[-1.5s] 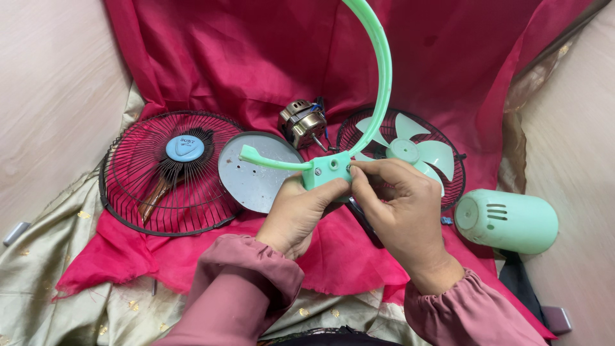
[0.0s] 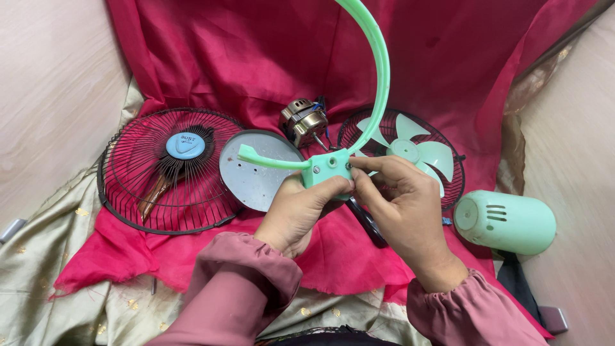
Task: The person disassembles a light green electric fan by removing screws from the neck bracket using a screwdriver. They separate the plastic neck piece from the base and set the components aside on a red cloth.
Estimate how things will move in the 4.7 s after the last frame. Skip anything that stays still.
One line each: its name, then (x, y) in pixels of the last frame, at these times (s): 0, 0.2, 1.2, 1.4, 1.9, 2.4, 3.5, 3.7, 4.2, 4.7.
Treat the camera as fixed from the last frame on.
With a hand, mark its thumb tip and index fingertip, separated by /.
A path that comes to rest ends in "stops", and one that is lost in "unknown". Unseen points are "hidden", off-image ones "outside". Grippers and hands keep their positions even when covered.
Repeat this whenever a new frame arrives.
light green curved fan neck bracket: (329, 167) (329, 168) (329, 170) (328, 169) (332, 173) (338, 176) (332, 175) stops
left hand: (345, 181)/(352, 171) (345, 182)/(351, 173) (346, 184)/(352, 177) (346, 184)/(349, 174) (347, 187)/(353, 176) (357, 190)/(362, 182) (350, 190)/(353, 180) (351, 193)/(352, 180) (349, 189)/(352, 179) (345, 186)/(351, 176)
right hand: (359, 173)/(352, 160) (355, 170)/(351, 163) (352, 174)/(347, 159) (354, 170)/(348, 162) (353, 174)/(349, 163) (357, 172)/(362, 170) (359, 178)/(350, 166) (358, 180)/(353, 171) (358, 180)/(355, 172) (354, 179)/(353, 163)

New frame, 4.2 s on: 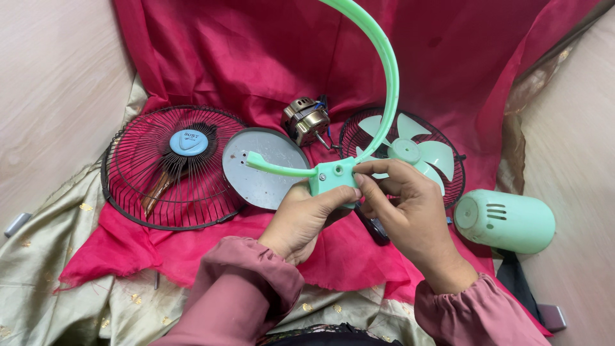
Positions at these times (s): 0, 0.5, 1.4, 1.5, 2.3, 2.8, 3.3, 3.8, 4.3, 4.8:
light green curved fan neck bracket: (335, 176) (333, 172) (320, 171) (320, 171) (325, 174) (325, 180) (323, 181) (321, 187) stops
left hand: (352, 189)/(354, 179) (348, 187)/(353, 176) (334, 181)/(339, 174) (335, 182)/(340, 175) (339, 183)/(342, 178) (341, 194)/(342, 187) (339, 194)/(341, 192) (335, 205)/(337, 199) stops
right hand: (361, 180)/(358, 172) (357, 179)/(355, 164) (344, 183)/(342, 166) (345, 185)/(343, 167) (349, 184)/(349, 174) (351, 185)/(350, 178) (347, 186)/(348, 178) (348, 197)/(347, 189) (347, 192)/(346, 198) (348, 195)/(350, 188)

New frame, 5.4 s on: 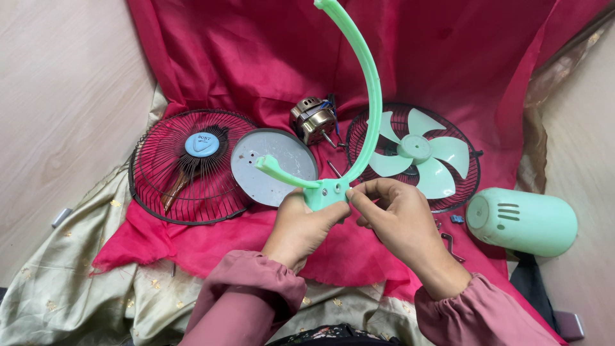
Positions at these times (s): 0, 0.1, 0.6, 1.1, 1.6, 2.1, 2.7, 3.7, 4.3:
light green curved fan neck bracket: (328, 192) (328, 191) (340, 190) (348, 187) (343, 185) (341, 182) (330, 156) (292, 129) (272, 128)
black-handled screwdriver: (368, 222) (368, 222) (368, 222) (368, 222) (368, 222) (368, 222) (368, 222) (368, 222) (375, 187)
left hand: (347, 206)/(348, 200) (347, 205)/(348, 200) (357, 204)/(358, 197) (365, 201)/(366, 188) (360, 201)/(361, 191) (356, 196)/(358, 187) (346, 170)/(343, 160) (310, 138)/(307, 132) (293, 136)/(284, 126)
right hand: (351, 193)/(352, 199) (356, 198)/(357, 198) (371, 186)/(380, 159) (379, 177)/(379, 164) (377, 186)/(378, 163) (373, 180)/(368, 166) (400, 179)/(393, 179) (383, 248)/(402, 223) (380, 225)/(386, 214)

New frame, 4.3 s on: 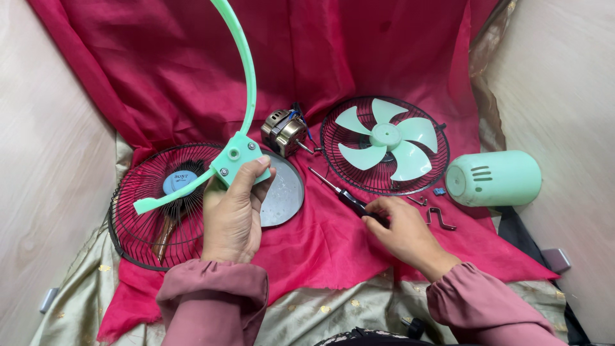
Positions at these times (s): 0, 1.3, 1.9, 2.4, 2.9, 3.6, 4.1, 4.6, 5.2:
light green curved fan neck bracket: (237, 159) (283, 155) (302, 160) (310, 181) (305, 180) (318, 173) (323, 149) (271, 149) (267, 158)
black-handled screwdriver: (349, 199) (406, 159) (388, 165) (349, 150) (329, 147) (337, 185) (344, 175) (372, 171) (310, 163)
left hand: (260, 161)/(248, 152) (297, 163)/(301, 159) (279, 154)/(319, 160) (287, 171)/(330, 191) (282, 174)/(319, 195) (307, 163)/(322, 202) (328, 176)/(303, 130) (268, 167)/(257, 130) (258, 179)/(253, 139)
right hand: (367, 220)/(369, 208) (467, 149)/(448, 154) (405, 189)/(382, 186) (366, 174)/(346, 168) (353, 175)/(335, 174) (351, 168)/(340, 180) (341, 150)/(335, 166) (383, 189)/(392, 179) (349, 184)/(342, 153)

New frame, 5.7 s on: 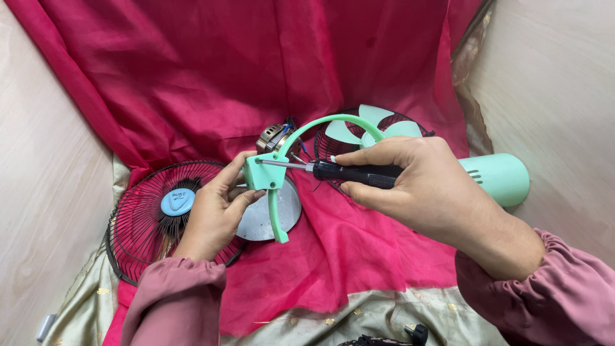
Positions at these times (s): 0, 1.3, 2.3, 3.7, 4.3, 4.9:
light green curved fan neck bracket: (266, 170) (254, 159) (226, 151) (288, 164) (359, 186) (375, 201)
black-handled screwdriver: (329, 170) (318, 147) (316, 187) (337, 218) (391, 167) (411, 169)
left hand: (257, 192)/(253, 149) (254, 167)/(243, 137) (236, 167)/(206, 137) (291, 184)/(265, 149) (358, 217)/(347, 171) (336, 201)/(312, 197)
right hand: (351, 189)/(338, 160) (337, 168)/(320, 126) (359, 182)/(340, 209) (340, 241)/(340, 225) (374, 164)/(362, 184) (392, 184)/(378, 188)

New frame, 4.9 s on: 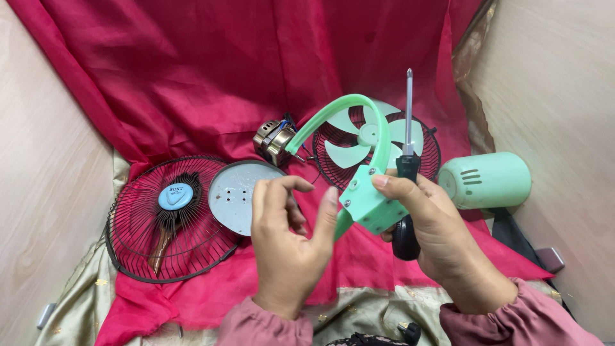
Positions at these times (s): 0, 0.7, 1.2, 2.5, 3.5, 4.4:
light green curved fan neck bracket: (371, 197) (335, 202) (321, 203) (316, 212) (313, 214) (262, 161)
black-handled screwdriver: (407, 165) (355, 176) (357, 175) (353, 184) (340, 189) (357, 175)
left hand: (331, 197)/(308, 192) (300, 184)/(350, 190) (296, 192)/(327, 179) (310, 210)/(296, 187) (320, 217)/(304, 189) (243, 156)/(257, 135)
right hand: (387, 180)/(375, 184) (362, 191)/(341, 210) (351, 182)/(330, 189) (341, 207)/(334, 197) (336, 207)/(343, 210) (358, 197)/(346, 190)

